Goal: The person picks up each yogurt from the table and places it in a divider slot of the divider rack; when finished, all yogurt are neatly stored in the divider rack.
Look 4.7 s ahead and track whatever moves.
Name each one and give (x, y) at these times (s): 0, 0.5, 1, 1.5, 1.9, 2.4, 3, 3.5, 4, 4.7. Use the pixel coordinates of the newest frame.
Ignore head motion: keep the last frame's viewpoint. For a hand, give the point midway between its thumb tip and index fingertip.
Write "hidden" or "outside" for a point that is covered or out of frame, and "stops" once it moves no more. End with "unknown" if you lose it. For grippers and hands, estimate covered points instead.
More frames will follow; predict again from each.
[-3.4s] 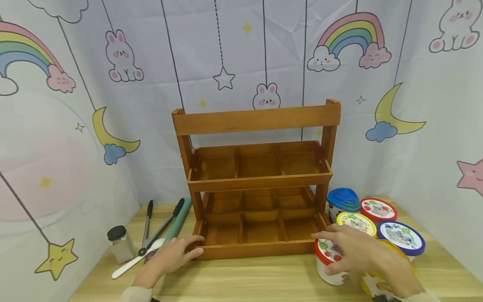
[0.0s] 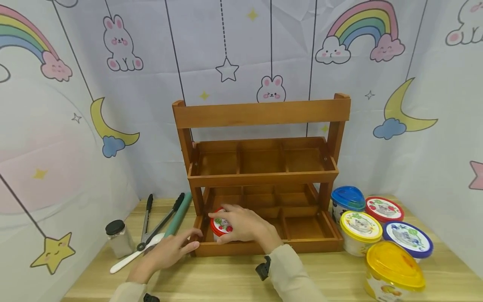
right hand: (208, 227) (210, 226) (213, 228) (225, 232) (235, 233) (256, 234) (289, 232) (329, 232) (358, 243) (374, 259)

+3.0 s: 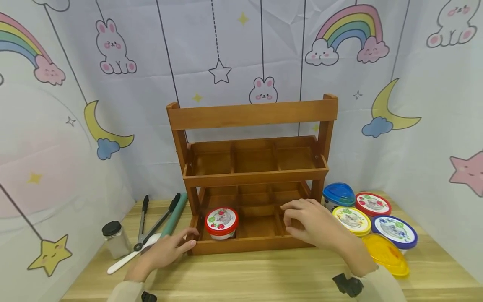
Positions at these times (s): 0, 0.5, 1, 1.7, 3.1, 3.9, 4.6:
yogurt cup with triangular yellow lid: (386, 258) (386, 258) (386, 258) (376, 263) (361, 257) (332, 239) (299, 217)
right hand: (282, 228) (320, 227) (347, 236) (362, 251) (349, 246) (322, 230) (293, 212)

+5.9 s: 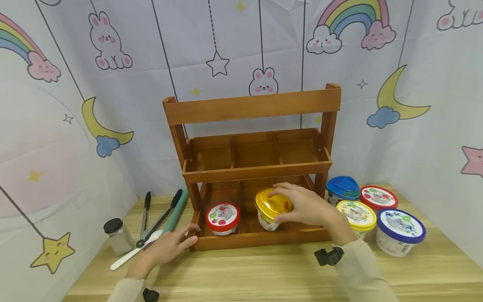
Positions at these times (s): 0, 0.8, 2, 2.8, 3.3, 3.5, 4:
right hand: (265, 207) (261, 212) (264, 211) (277, 214) (292, 212) (298, 210) (313, 206)

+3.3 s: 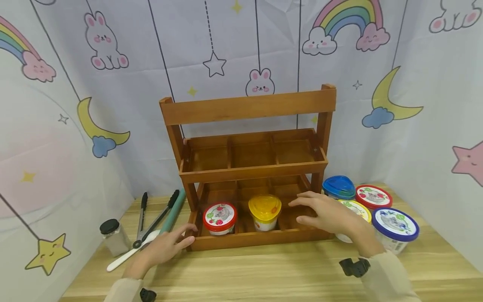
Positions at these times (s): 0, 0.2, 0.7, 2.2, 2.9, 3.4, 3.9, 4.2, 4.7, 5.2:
yogurt cup with round yellow-rimmed lid: (356, 215) (356, 215) (356, 215) (349, 219) (348, 220) (347, 219) (348, 218) (347, 214) (344, 207) (332, 204)
right hand: (289, 211) (294, 209) (310, 206) (335, 214) (336, 218) (335, 217) (337, 216) (336, 212) (333, 206) (322, 205)

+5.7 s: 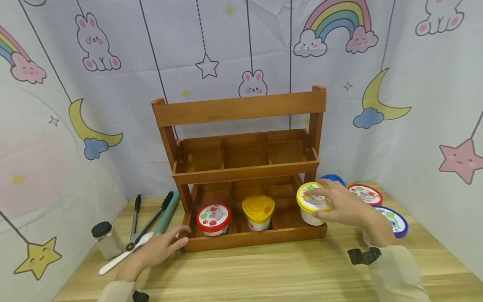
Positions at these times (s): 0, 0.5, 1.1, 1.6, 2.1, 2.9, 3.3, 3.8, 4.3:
yogurt cup with round yellow-rimmed lid: (313, 202) (306, 204) (302, 205) (299, 208) stops
right hand: (304, 203) (297, 206) (293, 208) (291, 212) (290, 212) (293, 213) (303, 208) (320, 201) (336, 201)

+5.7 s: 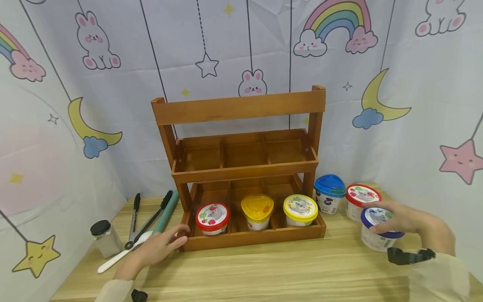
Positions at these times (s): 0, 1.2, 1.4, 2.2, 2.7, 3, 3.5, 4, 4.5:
yogurt cup with round dark-blue-rimmed lid: (380, 227) (371, 227) (368, 226) (353, 218) (343, 211) (337, 209) (332, 208) (323, 205) (306, 197)
right hand: (360, 214) (354, 215) (351, 214) (338, 208) (330, 204) (324, 202) (318, 201) (309, 202) (295, 193)

